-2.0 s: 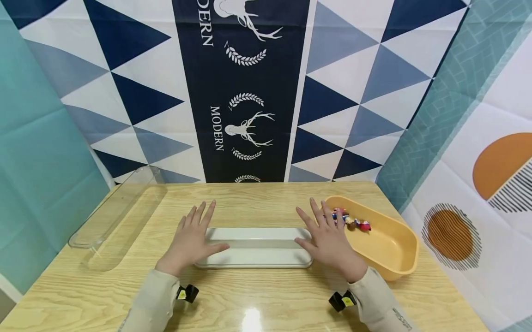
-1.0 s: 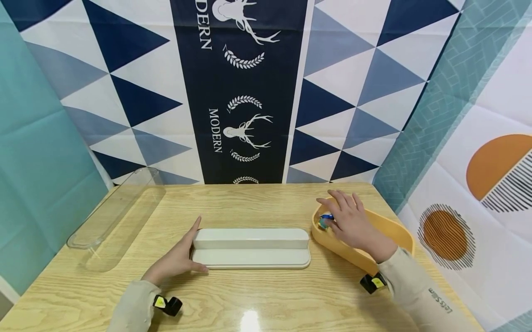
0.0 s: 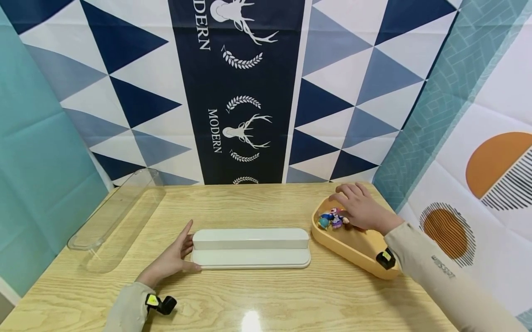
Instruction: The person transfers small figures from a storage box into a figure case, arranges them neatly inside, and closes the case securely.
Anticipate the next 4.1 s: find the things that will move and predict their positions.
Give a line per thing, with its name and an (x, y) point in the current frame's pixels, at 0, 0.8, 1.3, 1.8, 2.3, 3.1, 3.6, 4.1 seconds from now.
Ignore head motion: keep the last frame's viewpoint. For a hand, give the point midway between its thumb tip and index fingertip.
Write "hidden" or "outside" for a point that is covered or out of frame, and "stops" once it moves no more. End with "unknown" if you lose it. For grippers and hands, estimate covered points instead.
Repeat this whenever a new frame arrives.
small figure with teal hat: (325, 220) (325, 220) (325, 220) (324, 224) (323, 223) (328, 214) (331, 203) (323, 201)
right hand: (343, 207) (337, 218) (332, 225) (331, 225) (329, 225) (336, 216) (340, 204) (335, 198)

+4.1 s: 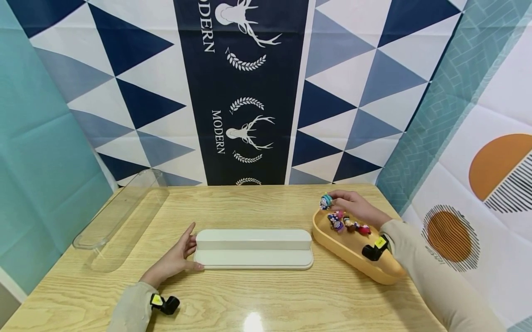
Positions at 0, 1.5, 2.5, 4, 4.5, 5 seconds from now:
small figure with teal hat: (326, 202) (285, 217) (260, 231) (227, 243) (218, 246) (211, 254)
right hand: (338, 199) (294, 210) (269, 225) (235, 239) (226, 242) (216, 252)

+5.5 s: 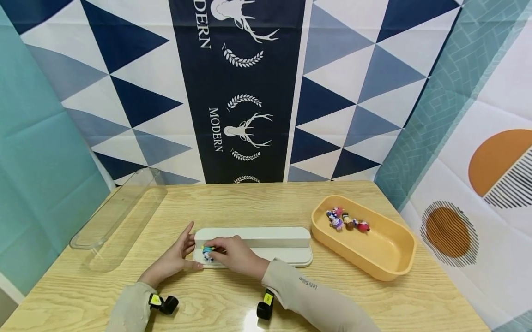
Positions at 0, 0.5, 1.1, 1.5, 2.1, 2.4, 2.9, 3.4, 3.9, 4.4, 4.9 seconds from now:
right hand: (214, 251) (215, 250) (228, 248) (243, 248) (266, 237) (277, 226) (298, 208) (318, 201) (337, 208) (341, 221) (342, 224)

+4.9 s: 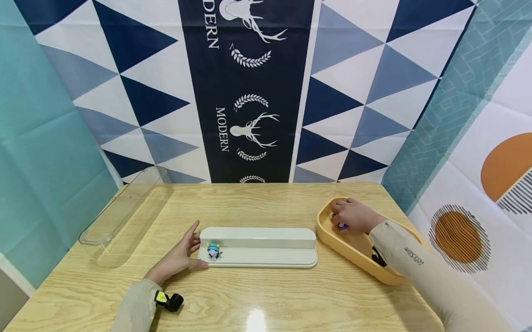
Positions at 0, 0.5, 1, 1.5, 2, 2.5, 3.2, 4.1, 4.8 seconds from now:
small figure with purple hat: (343, 225) (344, 227) (343, 215) (341, 203) (335, 201) (332, 200) (323, 201) (305, 211) (291, 220)
right hand: (349, 226) (351, 227) (351, 219) (347, 209) (346, 203) (339, 195) (329, 196) (312, 207) (298, 217)

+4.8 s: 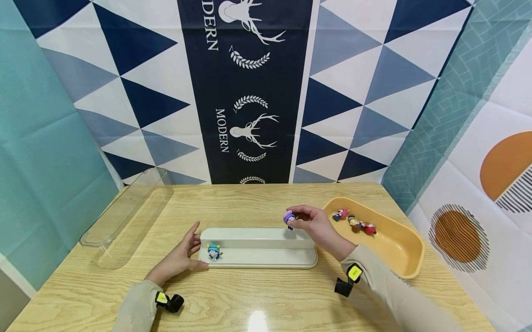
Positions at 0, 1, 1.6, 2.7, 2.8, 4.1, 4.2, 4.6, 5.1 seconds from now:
small figure with purple hat: (290, 219) (271, 229) (261, 235) (240, 246) (239, 247) (233, 250) stops
right hand: (297, 217) (278, 229) (268, 235) (248, 248) (247, 249) (242, 253) (243, 253) (243, 252) (247, 248)

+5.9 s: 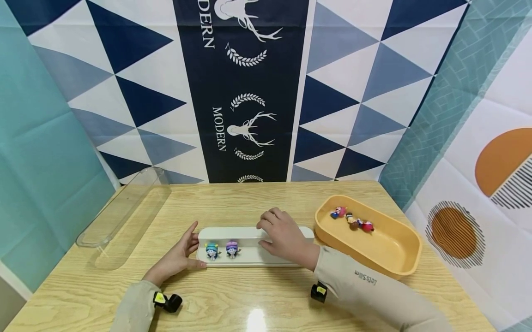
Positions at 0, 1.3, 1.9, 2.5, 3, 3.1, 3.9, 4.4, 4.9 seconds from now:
right hand: (267, 236) (310, 207) (324, 204) (340, 208) (354, 215) (354, 217) (362, 224) (363, 222) (358, 217)

